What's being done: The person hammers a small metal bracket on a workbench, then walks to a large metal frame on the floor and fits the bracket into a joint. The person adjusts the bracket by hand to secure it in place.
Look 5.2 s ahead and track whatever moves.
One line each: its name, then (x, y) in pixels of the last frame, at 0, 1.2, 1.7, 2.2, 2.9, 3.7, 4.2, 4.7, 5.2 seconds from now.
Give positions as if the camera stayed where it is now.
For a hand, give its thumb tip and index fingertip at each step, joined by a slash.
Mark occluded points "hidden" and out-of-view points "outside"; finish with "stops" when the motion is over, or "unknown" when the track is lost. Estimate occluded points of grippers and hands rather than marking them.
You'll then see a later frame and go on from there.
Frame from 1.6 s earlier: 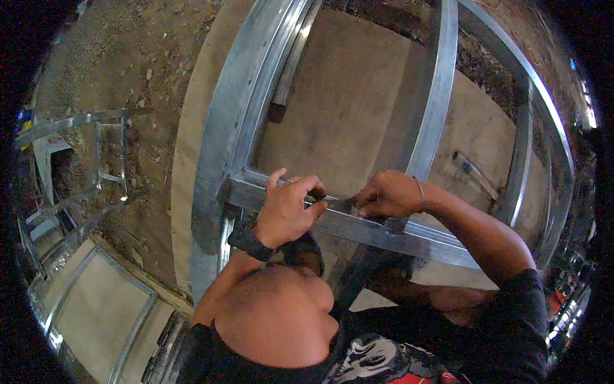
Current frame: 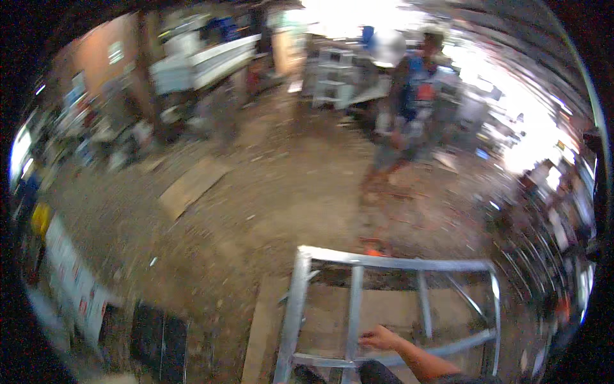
small shiny metal bracket: hidden (308, 219) hidden hidden hidden (92, 121) (97, 133) (92, 125) (84, 124)
small metal angle bracket: hidden (200, 309) (138, 257) (108, 221) hidden hidden hidden hidden hidden
left hand: outside/(284, 380) (200, 311)/(197, 312) (163, 280)/(162, 284) (109, 221)/(108, 222) (93, 197)/(93, 200) (77, 165)/(77, 167) (67, 159)/(67, 161) (68, 147)/(68, 149) (65, 147)/(65, 149)
right hand: (357, 343)/(357, 342) (299, 211)/(302, 209) (145, 75)/(144, 79) (117, 58)/(112, 59) (93, 68)/(90, 68) (91, 120)/(92, 121) (98, 131)/(98, 133) (91, 126)/(92, 126) (83, 125)/(84, 125)

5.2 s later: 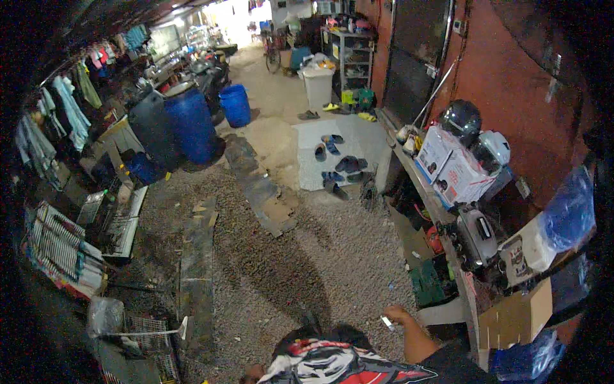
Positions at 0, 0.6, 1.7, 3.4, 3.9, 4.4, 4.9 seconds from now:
small shiny metal bracket: (388, 323) (362, 212) hidden (342, 103) (301, 87) (297, 94) hidden
left hand: (260, 353)/(259, 355) (254, 200)/(251, 201) (331, 94)/(332, 95) (369, 89)/(371, 91) (358, 78)/(360, 81) (357, 97)/(359, 99) (370, 106)/(371, 108)
right hand: (383, 319)/(385, 320) (357, 207)/(360, 211) (372, 137)/(372, 142) (345, 103)/(346, 106) (306, 90)/(305, 90) (300, 96)/(300, 98) (303, 104)/(301, 106)

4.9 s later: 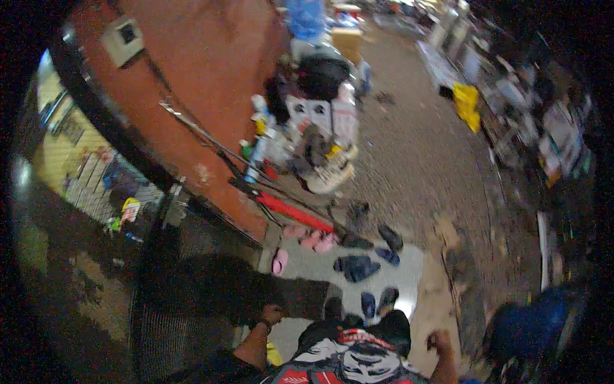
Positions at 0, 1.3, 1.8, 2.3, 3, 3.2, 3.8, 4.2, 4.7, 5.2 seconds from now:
small shiny metal bracket: hidden (476, 232) (475, 164) (468, 122) (453, 89) (449, 81) (439, 63) (429, 54) (420, 45) hidden
small metal angle bracket: hidden hidden hidden hidden hidden (397, 58) (392, 43) (390, 37) (384, 32) (380, 28)
left hand: (283, 314)/(280, 313) (395, 209)/(388, 213) (411, 139)/(408, 142) (405, 123)/(403, 126) (397, 73)/(395, 75) (398, 59)/(398, 60) (399, 61)/(399, 63) (390, 37)/(390, 37) (391, 42)/(391, 44) (380, 28)/(380, 29)
right hand: (422, 337)/(424, 339) (471, 226)/(472, 231) (475, 171)/(474, 175) (463, 118)/(464, 120) (451, 94)/(451, 96) (447, 89)/(446, 91) (433, 63)/(434, 63) (425, 62)/(426, 63) (418, 44)/(418, 45) (410, 42)/(411, 43)

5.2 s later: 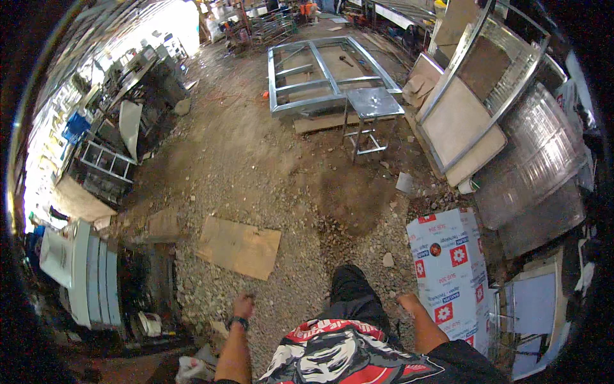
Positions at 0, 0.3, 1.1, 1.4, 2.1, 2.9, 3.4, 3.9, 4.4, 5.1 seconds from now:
small shiny metal bracket: hidden hidden (341, 107) (333, 86) (321, 56) (291, 56) (298, 51) (310, 37) (320, 55) (314, 59)
small metal angle bracket: (251, 297) (253, 214) (256, 127) (282, 77) (317, 55) (288, 58) (295, 49) (306, 34) (315, 44) (318, 58)
left hand: (251, 299)/(253, 300) (249, 217)/(249, 217) (247, 126)/(248, 128) (284, 76)/(286, 76) (314, 55)/(316, 54) (287, 58)/(291, 59) (295, 50)/(299, 50) (306, 34)/(308, 35) (314, 40)/(317, 42) (318, 58)/(321, 60)
right hand: (395, 304)/(397, 303) (384, 260)/(388, 261) (334, 102)/(333, 105) (335, 83)/(334, 85) (323, 54)/(321, 56) (290, 55)/(290, 57) (297, 50)/(296, 53) (312, 36)/(310, 38) (325, 54)/(322, 56) (314, 54)/(316, 61)

